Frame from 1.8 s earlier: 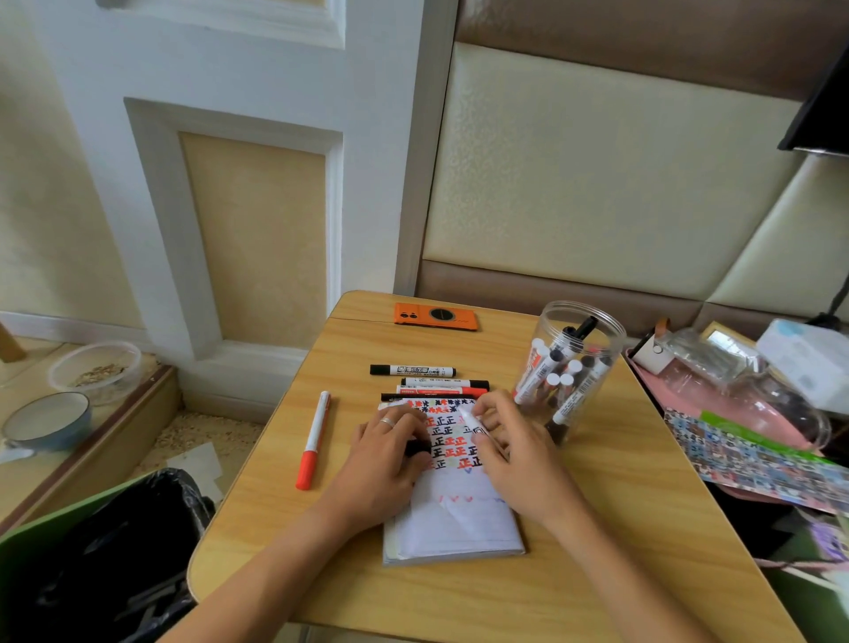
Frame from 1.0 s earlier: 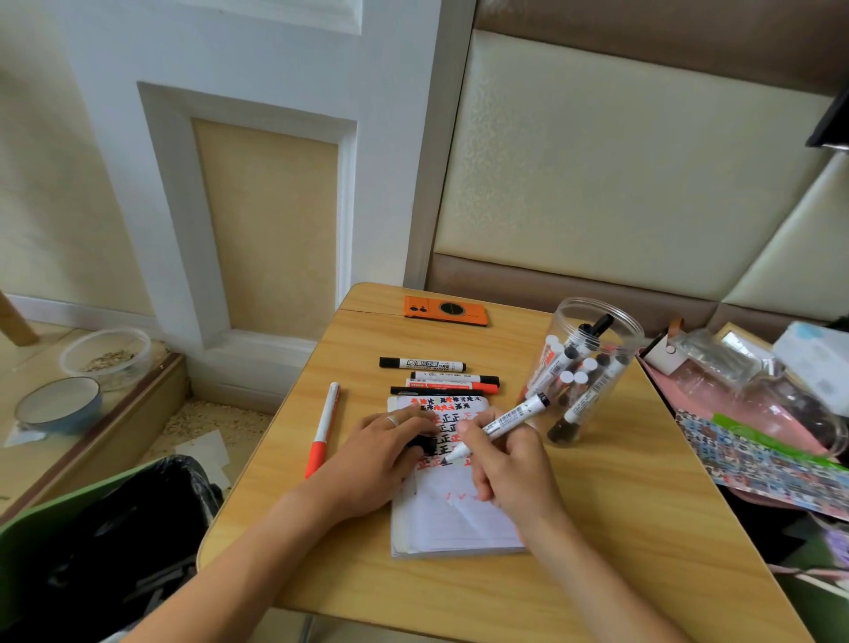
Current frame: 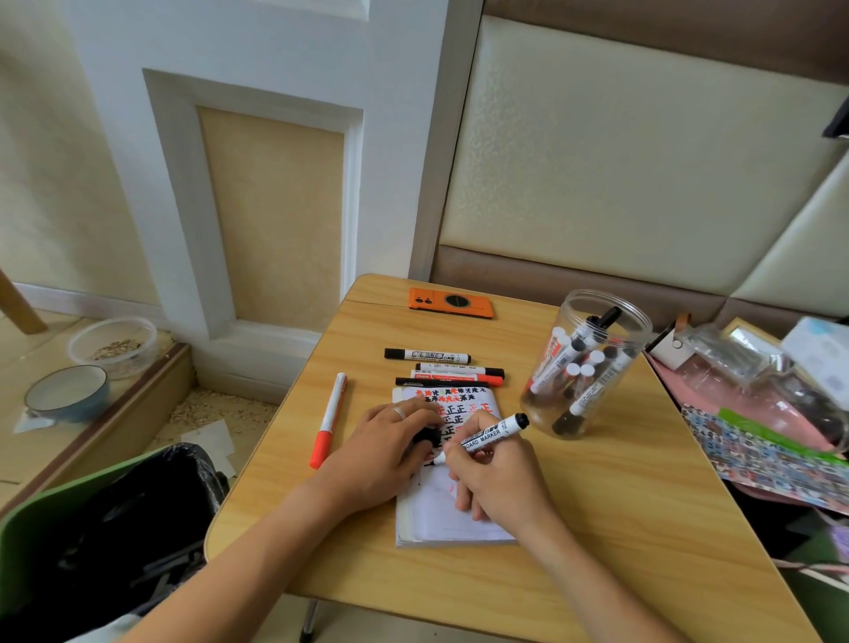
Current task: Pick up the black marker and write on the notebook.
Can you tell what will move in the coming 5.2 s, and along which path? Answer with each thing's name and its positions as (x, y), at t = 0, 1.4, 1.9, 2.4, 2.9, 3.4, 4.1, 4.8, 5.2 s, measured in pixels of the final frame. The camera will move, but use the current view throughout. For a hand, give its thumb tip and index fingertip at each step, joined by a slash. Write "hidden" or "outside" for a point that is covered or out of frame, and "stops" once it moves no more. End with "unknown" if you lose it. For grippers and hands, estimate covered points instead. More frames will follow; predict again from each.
white marker with black cap: (482, 437) (477, 445) (486, 437) (506, 424) (477, 427) (454, 436) (454, 442) (646, 260) (577, 315)
left hand: (426, 441)/(441, 419) (427, 441)/(442, 417) (426, 441)/(437, 428) (423, 432)/(435, 415) (440, 438)/(438, 429) (446, 444)/(444, 425) (439, 437)/(432, 440) (435, 443)/(441, 422) (435, 444)/(442, 421)
right hand: (450, 444)/(457, 449) (445, 449)/(453, 456) (453, 447)/(460, 451) (465, 418)/(468, 426) (453, 414)/(455, 421) (461, 424)/(460, 432) (447, 439)/(454, 445) (671, 247)/(709, 216) (591, 289)/(586, 293)

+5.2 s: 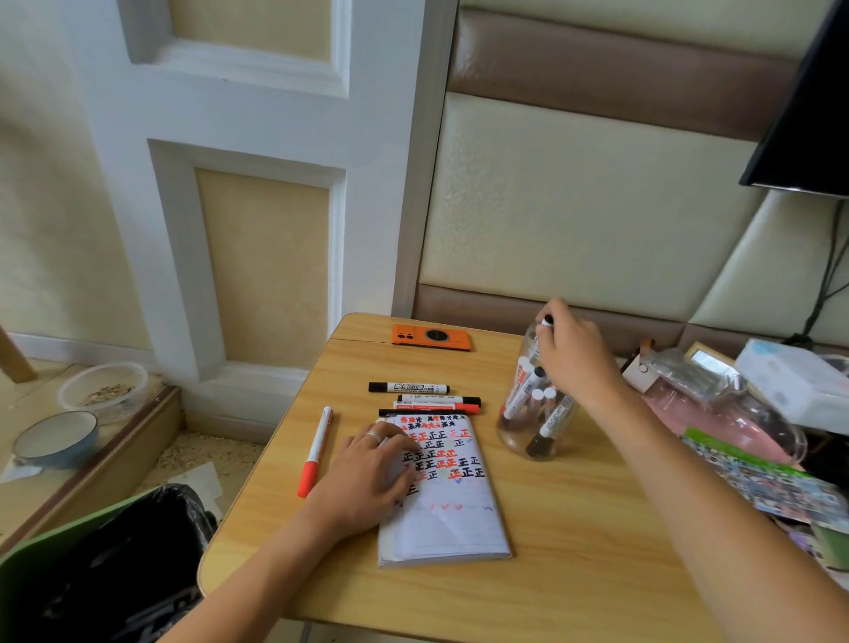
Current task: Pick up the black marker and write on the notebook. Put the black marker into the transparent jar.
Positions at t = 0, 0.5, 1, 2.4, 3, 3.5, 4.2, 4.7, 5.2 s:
slim all-black marker: (424, 412) (424, 412) (403, 412) (435, 455) (426, 457) (433, 454) (462, 433) (488, 455) (473, 469)
left hand: (414, 468)/(422, 448) (414, 467)/(421, 447) (408, 458)/(415, 450) (411, 454)/(416, 445) (410, 447)/(409, 460) (406, 445)/(407, 451) (402, 454)/(405, 439) (411, 462)/(412, 432) (414, 463)/(419, 433)
right hand: (548, 321)/(544, 325) (525, 315)/(538, 330) (399, 394)/(392, 400) (439, 450)/(438, 453) (414, 461)/(414, 450) (433, 450)/(424, 447) (446, 446)/(440, 427) (442, 452)/(450, 459) (430, 469)/(444, 479)

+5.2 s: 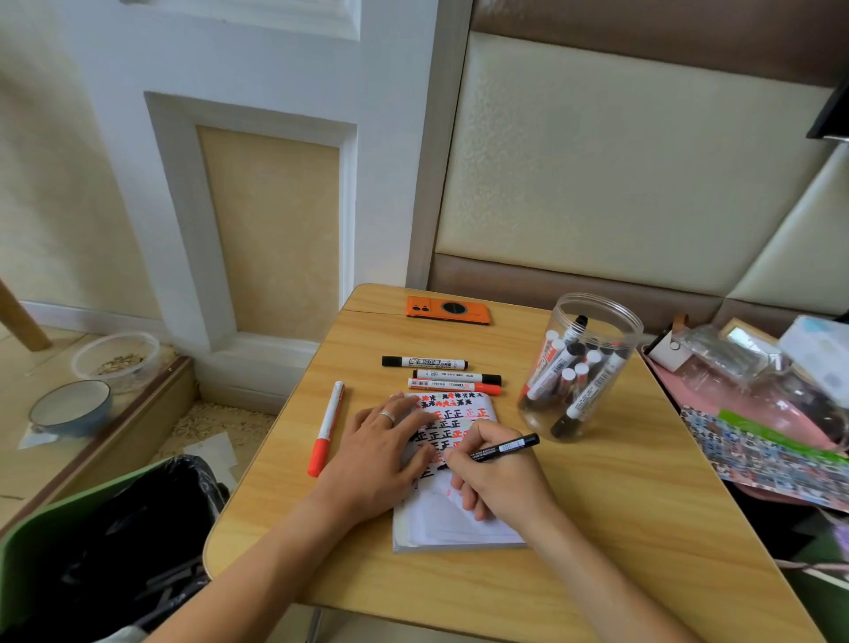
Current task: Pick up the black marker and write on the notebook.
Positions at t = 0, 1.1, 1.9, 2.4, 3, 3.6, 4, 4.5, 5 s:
slim all-black marker: (494, 451) (493, 451) (499, 447) (494, 451) (489, 455) (500, 446) (490, 440) (470, 447) (453, 440)
left hand: (430, 443)/(435, 411) (431, 447)/(435, 413) (419, 436)/(433, 412) (420, 437)/(433, 413) (420, 438)/(433, 414) (414, 435)/(419, 423) (424, 439)/(430, 426) (430, 450)/(437, 440) (440, 444)/(441, 427)
right hand: (448, 450)/(463, 461) (454, 457)/(464, 463) (459, 451)/(468, 459) (453, 452)/(472, 459) (447, 456)/(467, 462) (458, 446)/(472, 455) (449, 429)/(461, 440) (480, 433)/(460, 438) (450, 440)/(458, 441)

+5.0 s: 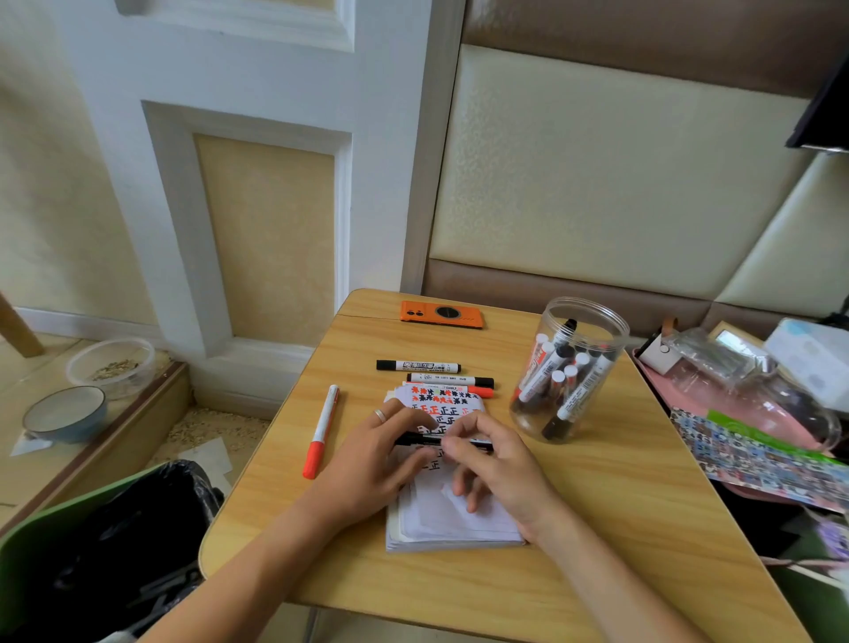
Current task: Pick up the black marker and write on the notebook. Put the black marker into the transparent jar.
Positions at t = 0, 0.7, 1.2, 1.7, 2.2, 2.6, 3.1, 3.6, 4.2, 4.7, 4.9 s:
slim all-black marker: (446, 441) (445, 446) (460, 415) (599, 256) hidden hidden hidden hidden hidden hidden hidden
white marker with red cap and label: (447, 388) (447, 388) (447, 388) (447, 388) (447, 388) (447, 388) (447, 388) (434, 378) (458, 415) (450, 448) (446, 448)
left hand: (433, 446)/(433, 429) (426, 441)/(424, 443) (429, 451)/(424, 404) (428, 452)/(429, 421) (429, 453)/(431, 424) (428, 452)/(430, 423) (427, 454)/(443, 431) (427, 454)/(443, 427) (425, 438)/(418, 442) (428, 438)/(422, 453) (424, 436)/(416, 453)
right hand: (442, 441)/(451, 442) (439, 445)/(449, 451) (472, 400)/(481, 403) (620, 224)/(625, 232) (564, 299)/(559, 327) (543, 305)/(561, 313) (462, 378)/(456, 378) (446, 378)/(443, 375) (454, 405)/(463, 405) (429, 455)/(435, 442) (427, 448)/(433, 444)

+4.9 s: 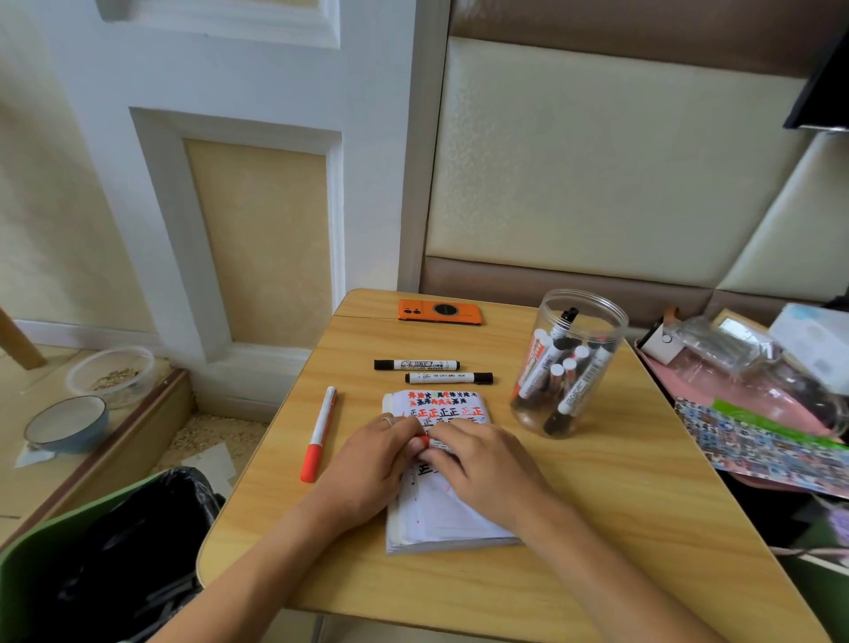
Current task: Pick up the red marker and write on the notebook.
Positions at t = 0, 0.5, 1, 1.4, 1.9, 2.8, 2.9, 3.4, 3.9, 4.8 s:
white marker with red cap and label: (444, 447) (440, 445) (467, 437) (485, 425) (505, 434) (494, 446) stops
left hand: (421, 436)/(415, 453) (422, 429)/(417, 447) (420, 436)/(415, 431) (418, 446)/(435, 411) (419, 454)/(442, 417) (430, 455)/(441, 424) stops
right hand: (425, 448)/(432, 443) (417, 444)/(423, 433) (458, 433)/(458, 437) (490, 413)/(468, 389) (473, 420)/(468, 415) (452, 450)/(464, 463) (450, 450)/(464, 463) (457, 451)/(467, 460) (457, 450)/(467, 459) (452, 455)/(463, 463)

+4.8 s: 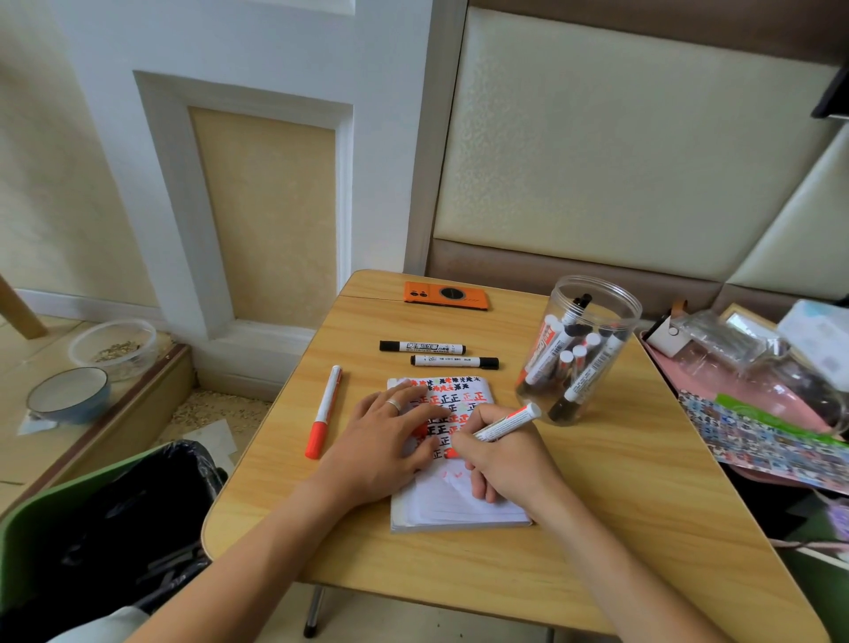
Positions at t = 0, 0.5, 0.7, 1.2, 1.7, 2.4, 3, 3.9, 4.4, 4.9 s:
white marker with red cap and label: (497, 428) (501, 427) (503, 426) (509, 420) (494, 419) (464, 414) (450, 427) (451, 427) (537, 310) (595, 274)
left hand: (435, 437)/(446, 407) (435, 437)/(446, 408) (437, 438)/(446, 407) (424, 428)/(429, 416) (435, 438)/(441, 425) (424, 427)/(429, 418) (431, 430)/(432, 421) (438, 430)/(429, 421) (424, 431)/(442, 412) (426, 432)/(441, 414)
right hand: (457, 438)/(469, 446) (460, 438)/(471, 444) (461, 437)/(472, 444) (458, 415)/(467, 427) (441, 417)/(462, 424) (469, 404)/(478, 402) (442, 433)/(449, 430) (452, 424)/(454, 427) (555, 279)/(557, 266) (607, 242)/(604, 232)

